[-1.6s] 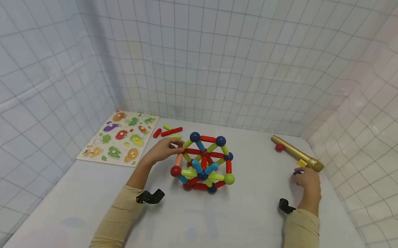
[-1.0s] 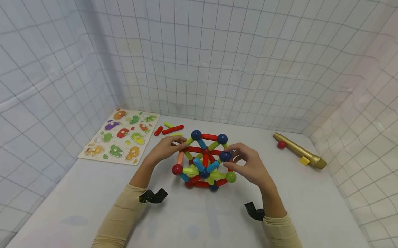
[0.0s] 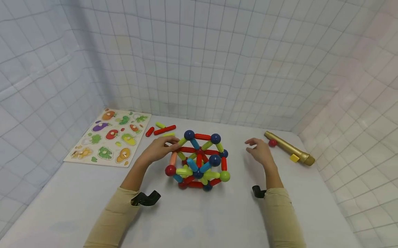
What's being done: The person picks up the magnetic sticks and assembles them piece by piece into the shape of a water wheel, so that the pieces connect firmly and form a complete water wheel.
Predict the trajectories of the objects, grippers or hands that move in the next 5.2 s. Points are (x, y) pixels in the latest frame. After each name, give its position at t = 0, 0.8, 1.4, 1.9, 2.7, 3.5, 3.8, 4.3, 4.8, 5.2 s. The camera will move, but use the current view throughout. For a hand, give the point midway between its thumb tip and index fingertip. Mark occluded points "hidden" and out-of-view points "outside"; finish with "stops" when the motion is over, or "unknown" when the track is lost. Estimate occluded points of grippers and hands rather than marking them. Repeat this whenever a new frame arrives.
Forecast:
red magnetic ball: (272, 143) (247, 139) (185, 157) stops
red magnetic stick: (150, 132) (150, 132) (150, 132) (150, 132) hidden hidden (163, 148) (174, 162) (178, 163) (178, 163)
left hand: (174, 144) (175, 145) (174, 145) (174, 145) (149, 130) (147, 137) (159, 149) (170, 163) (175, 163) (164, 150)
right hand: (240, 145) (238, 138) (178, 161) (185, 157) (218, 150) stops

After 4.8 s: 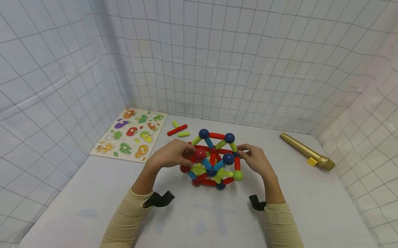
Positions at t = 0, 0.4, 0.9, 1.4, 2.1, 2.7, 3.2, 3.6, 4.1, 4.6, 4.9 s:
red magnetic stick: (172, 132) (172, 132) hidden hidden (212, 151) (220, 154) (218, 157) (215, 153) stops
lime green magnetic stick: (183, 134) (183, 134) (183, 134) (183, 134) (183, 134) (183, 134) (183, 134) (183, 134) (184, 135) (218, 144) (242, 168)
left hand: (189, 160) (179, 148) (171, 131) (166, 130) (209, 155) (218, 155) (215, 153) (181, 122) (178, 133) (213, 144) (239, 171)

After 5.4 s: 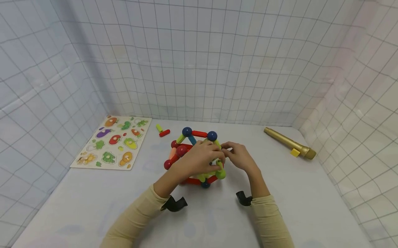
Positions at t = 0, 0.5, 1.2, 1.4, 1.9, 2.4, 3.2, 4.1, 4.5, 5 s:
red magnetic stick: (165, 133) (165, 133) (165, 133) (167, 132) (166, 128) (180, 139) (183, 141) stops
lime green magnetic stick: (159, 128) (159, 128) (159, 128) (159, 128) (159, 128) (159, 128) (159, 128) (160, 132) (160, 133) (189, 130)
left hand: (216, 166) (212, 165) (164, 119) (163, 131) (161, 125) (173, 129) (177, 128) (163, 131) (154, 131) (182, 124)

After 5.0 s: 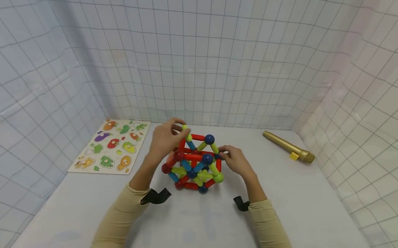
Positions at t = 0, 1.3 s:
lime green magnetic stick: (187, 133) (208, 149)
left hand: (181, 127) (172, 130)

